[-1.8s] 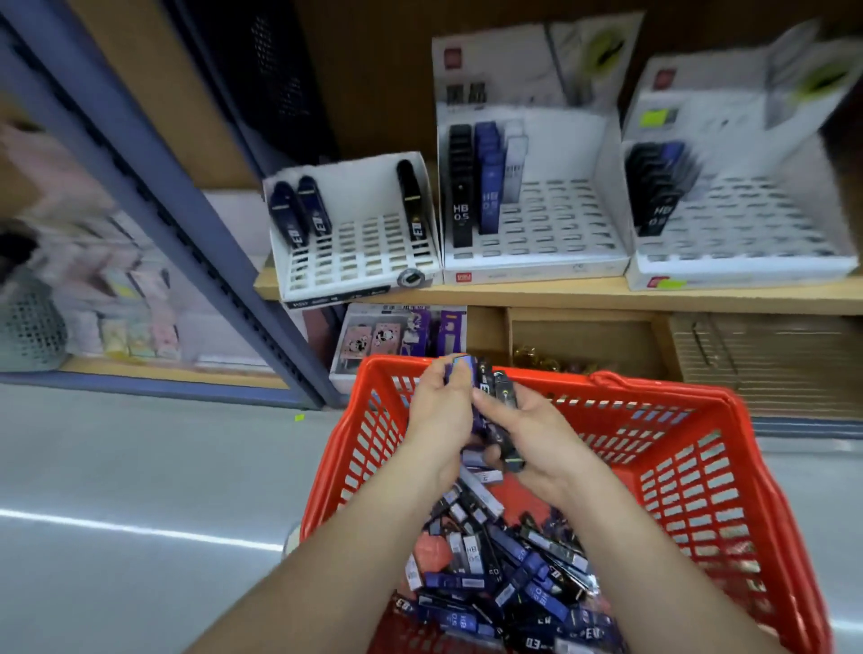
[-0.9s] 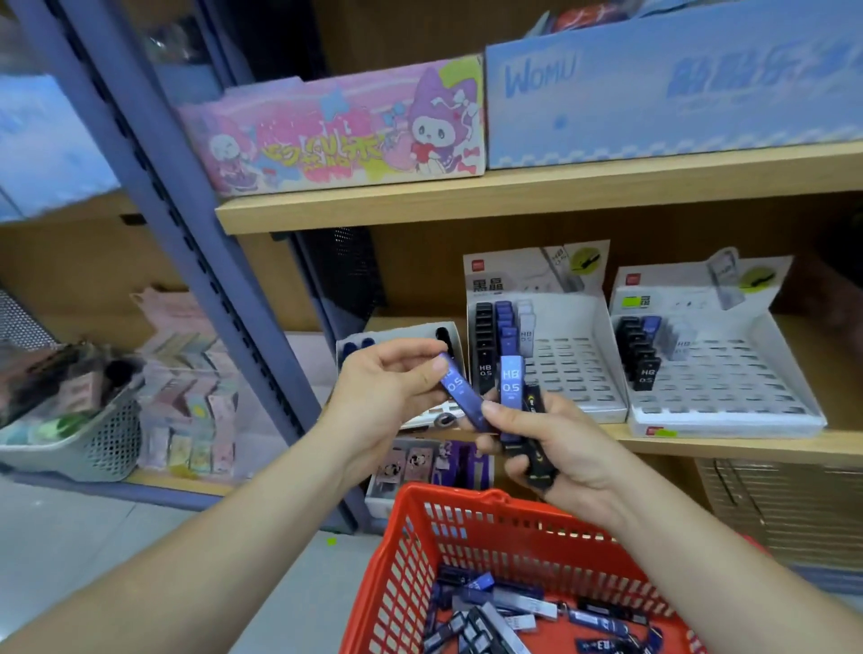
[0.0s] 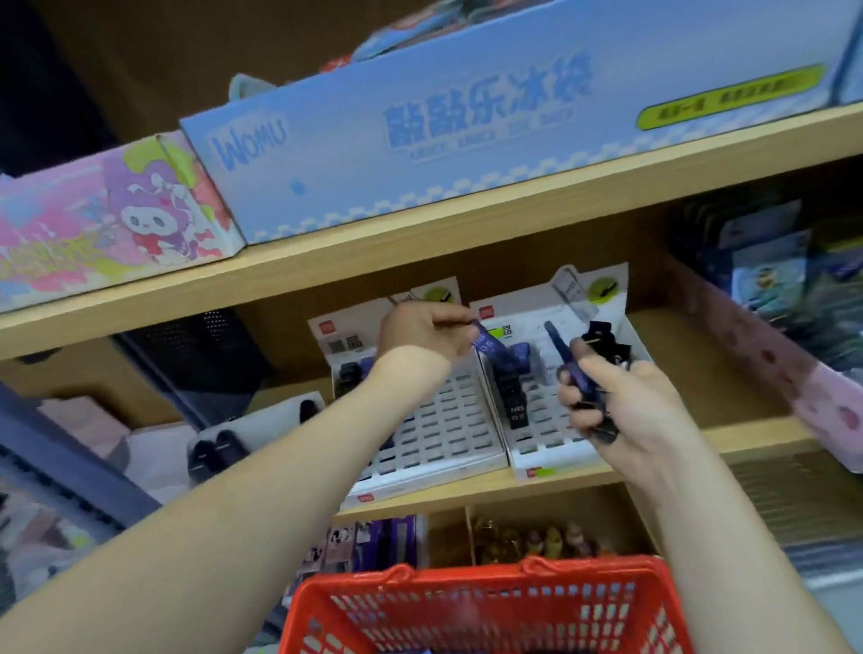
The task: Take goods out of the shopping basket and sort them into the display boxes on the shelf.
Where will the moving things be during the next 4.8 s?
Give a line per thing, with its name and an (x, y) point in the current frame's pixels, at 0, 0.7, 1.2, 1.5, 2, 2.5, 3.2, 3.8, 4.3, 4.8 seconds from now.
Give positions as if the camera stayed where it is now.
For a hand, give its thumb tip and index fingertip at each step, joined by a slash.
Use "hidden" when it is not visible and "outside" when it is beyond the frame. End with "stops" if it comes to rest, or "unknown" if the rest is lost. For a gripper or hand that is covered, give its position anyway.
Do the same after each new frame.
blue HB pencil lead case: (494, 349) (526, 361) (529, 367) hidden hidden hidden hidden hidden hidden hidden
blue HB pencil lead case: (565, 355) (619, 373) (603, 376) (584, 378) (527, 351) (529, 370) stops
black E3 pencil lead case: (597, 398) (643, 426) (637, 429) (627, 428) (638, 422) (629, 413) (612, 411) (552, 406) (451, 426) (408, 448)
left hand: (472, 330)/(481, 315) (522, 332)/(530, 325) (527, 347)/(535, 347) (578, 333)/(582, 336) (525, 324)/(528, 314) (532, 352)/(534, 343) (566, 367)/(600, 338) (525, 365)/(521, 357) (433, 410)/(434, 400) (372, 438)/(377, 425)
right hand: (567, 350)/(563, 365) (611, 388)/(613, 377) (598, 391)/(605, 383) (580, 393)/(590, 383) (619, 382)/(611, 378) (621, 370)/(612, 368) (601, 370)/(587, 381) (558, 402)/(542, 403) (462, 437)/(470, 434) (425, 437)/(434, 442)

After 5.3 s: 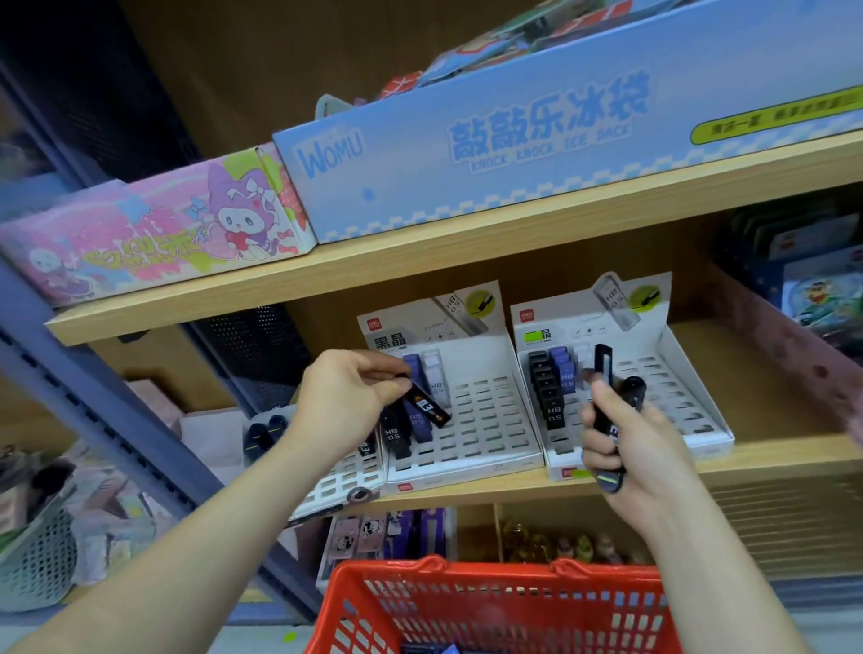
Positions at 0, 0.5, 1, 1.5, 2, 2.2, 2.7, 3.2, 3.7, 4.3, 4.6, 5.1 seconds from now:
black E3 pencil lead case: (426, 405) (274, 421) (339, 447) (352, 446) (358, 448) (361, 448) hidden hidden hidden hidden hidden hidden
black E3 pencil lead case: (603, 378) (438, 437) (408, 454) (404, 464) (407, 467) (404, 471) (401, 448) (388, 474) (376, 448) (347, 450) (350, 454) (354, 455)
black E3 pencil lead case: hidden (473, 466) (442, 477) (440, 485) (444, 489) (443, 491) (450, 477) (434, 483) (438, 486) (445, 459) (442, 456) (434, 463)
left hand: (407, 381)/(412, 369) (260, 402)/(269, 397) (330, 427)/(336, 421) (345, 418)/(356, 410) (354, 427)/(364, 418) (356, 425)/(367, 419) (399, 442)/(403, 437) (380, 438)/(395, 423) (367, 412)/(377, 406) (352, 423)/(360, 413) (357, 435)/(365, 424) (361, 434)/(366, 424)
right hand: (587, 383)/(583, 386) (437, 441)/(430, 442) (409, 456)/(402, 455) (399, 460)/(398, 461) (400, 464)/(400, 460) (403, 475)/(400, 459) (404, 445)/(421, 427) (389, 453)/(387, 451) (397, 450)/(395, 450) (441, 423)/(427, 429) (437, 425)/(417, 433) (430, 437)/(411, 437)

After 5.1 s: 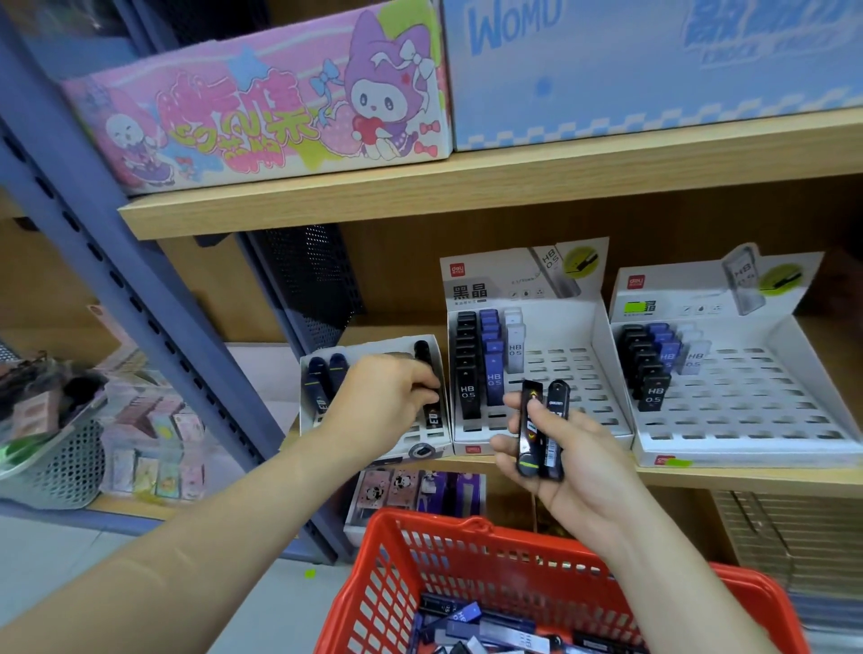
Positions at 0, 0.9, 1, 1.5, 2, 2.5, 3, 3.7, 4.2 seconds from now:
black E3 pencil lead case: (530, 429) (487, 402) (478, 401) (371, 356) (395, 367) (404, 368) (402, 367) (402, 367) hidden
black E3 pencil lead case: (556, 429) (544, 420) (537, 423) (527, 438) (510, 446) (505, 441) (499, 418) (417, 354) (403, 367)
left hand: (436, 387)/(440, 377) (463, 369)/(470, 369) (456, 363)/(465, 366) (351, 329)/(361, 323) (384, 348)/(390, 340) (396, 335)/(403, 334) (406, 325)/(406, 329) (393, 325)/(399, 317) (392, 348)/(397, 339)
right hand: (523, 401)/(500, 398) (510, 399)/(493, 412) (499, 406)/(486, 416) (512, 407)/(484, 405) (494, 418)/(469, 409) (492, 420)/(464, 419) (475, 424)/(480, 408) (459, 431)/(464, 424) (461, 483)/(446, 450)

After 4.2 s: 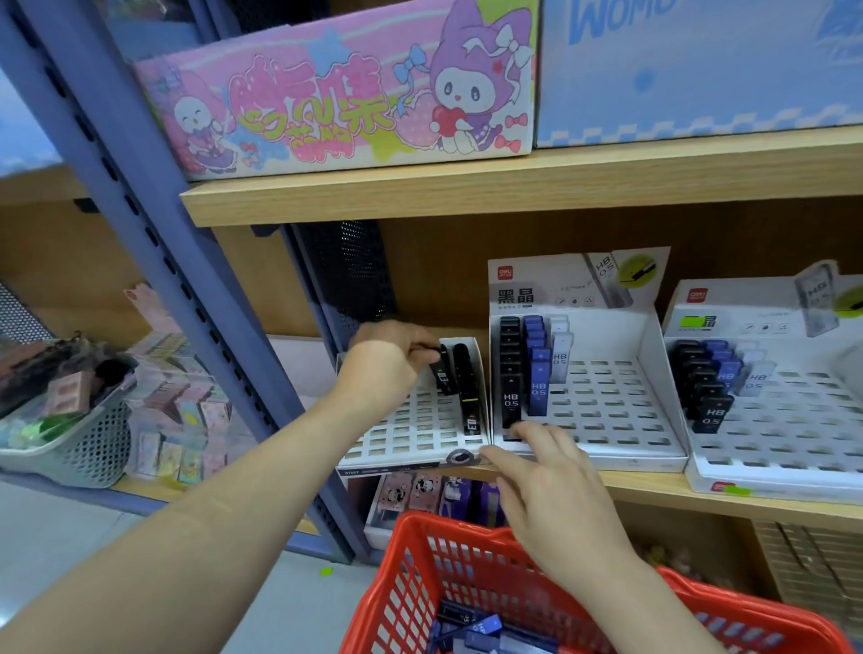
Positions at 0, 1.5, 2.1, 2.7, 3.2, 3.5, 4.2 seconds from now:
blue HB pencil lead case: hidden hidden hidden outside (557, 623) (579, 544) (583, 481)
blue HB pencil lead case: hidden hidden hidden outside (509, 621) (502, 525) (507, 462)
clear pencil lead case: hidden hidden hidden hidden outside outside (588, 636)
left hand: (432, 349)/(437, 341) outside outside outside (536, 626)/(541, 637) (555, 517)/(528, 525) (590, 476)/(570, 460)
right hand: (500, 494)/(484, 459) outside outside outside (535, 651)/outside (532, 595)/(534, 608) (543, 582)/(544, 590)

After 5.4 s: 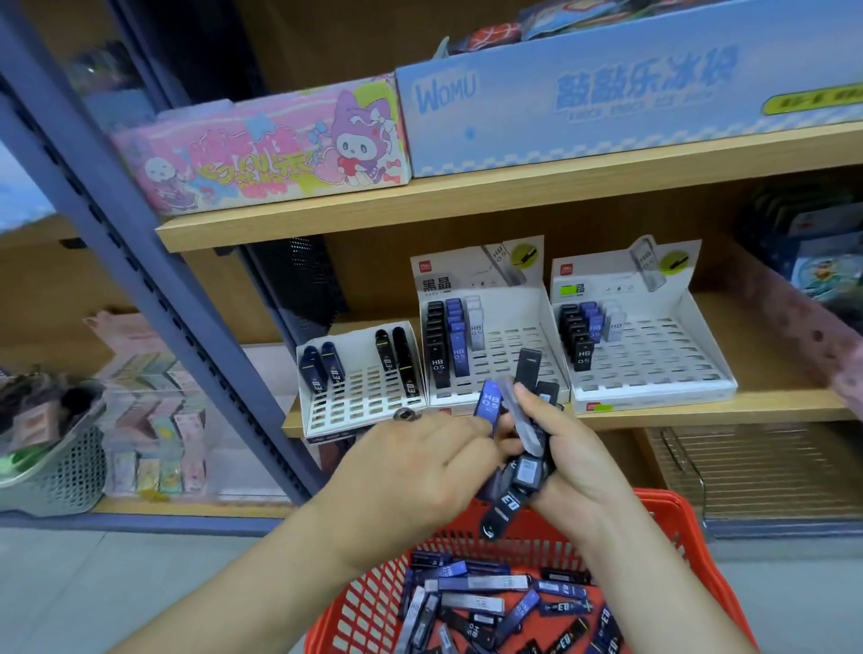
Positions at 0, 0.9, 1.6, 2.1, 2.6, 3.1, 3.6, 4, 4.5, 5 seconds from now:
blue HB pencil lead case: (487, 409) (454, 365) (478, 387) (466, 352) (470, 351) (470, 351) (470, 351) hidden hidden hidden
blue HB pencil lead case: (407, 417) (408, 387) (417, 339) (437, 331) (443, 327) (443, 361) (464, 378) (455, 350) (469, 372) (460, 369)
clear pencil lead case: (522, 419) (501, 455) (507, 458) (528, 451) (529, 438) (486, 435) (508, 419) (480, 444) (501, 451) (533, 439)
black HB pencil lead case: (526, 376) (499, 400) (513, 410) (533, 406) (536, 395) (484, 381) (521, 368) (487, 387) (504, 398) (544, 396)
bunch of black lead cases: (520, 481) (523, 501) (525, 500) (543, 487) (541, 475) (502, 472) (523, 456) (497, 482) (517, 487) (543, 476)
left hand: (493, 441)/(481, 450) (457, 389)/(439, 355) (457, 348)/(459, 347) (461, 336)/(459, 336) (471, 315)/(466, 318) (435, 299)/(474, 312) (453, 357)/(474, 376) (466, 363)/(470, 352) (445, 340)/(456, 336) (447, 346)/(453, 339)
right hand: (504, 389)/(490, 392) (484, 423)/(470, 425) (492, 423)/(485, 433) (513, 415)/(504, 427) (518, 406)/(502, 412) (466, 399)/(451, 411) (500, 380)/(489, 389) (467, 403)/(452, 414) (486, 413)/(478, 425) (521, 404)/(508, 416)

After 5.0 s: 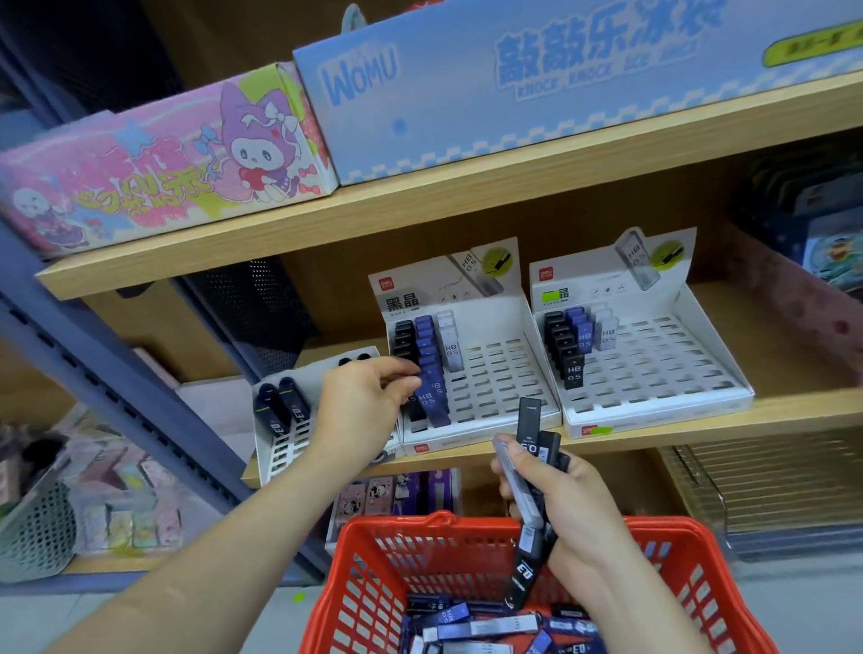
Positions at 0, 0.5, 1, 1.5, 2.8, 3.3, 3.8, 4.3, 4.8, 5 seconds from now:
clear pencil lead case: (519, 483) (511, 465) (456, 441) (408, 399) (476, 332) (610, 328) (616, 339) (632, 328) stops
black HB pencil lead case: (529, 429) (536, 413) (514, 415) (461, 392) (551, 370) (697, 365) (693, 365) (686, 352) (588, 353) (566, 359)
bunch of black lead cases: (534, 530) (528, 517) (525, 524) (509, 503) (576, 461) (694, 446) (708, 445) (689, 438) (650, 446) (635, 452)
left hand: (413, 376)/(421, 367) (464, 400)/(459, 402) (431, 441)/(449, 440) (374, 375)/(385, 373) (458, 310)/(474, 299) (602, 314)/(610, 300) (619, 320)/(622, 312) (670, 347)/(670, 350) (560, 337)/(566, 317) (543, 334)/(548, 326)
right hand: (502, 441)/(489, 456) (502, 421)/(495, 425) (490, 424)/(489, 454) (434, 410)/(441, 434) (533, 384)/(524, 390) (682, 359)/(674, 368) (680, 360)/(679, 367) (670, 350)/(659, 344) (603, 366)/(591, 364) (580, 375)/(578, 368)

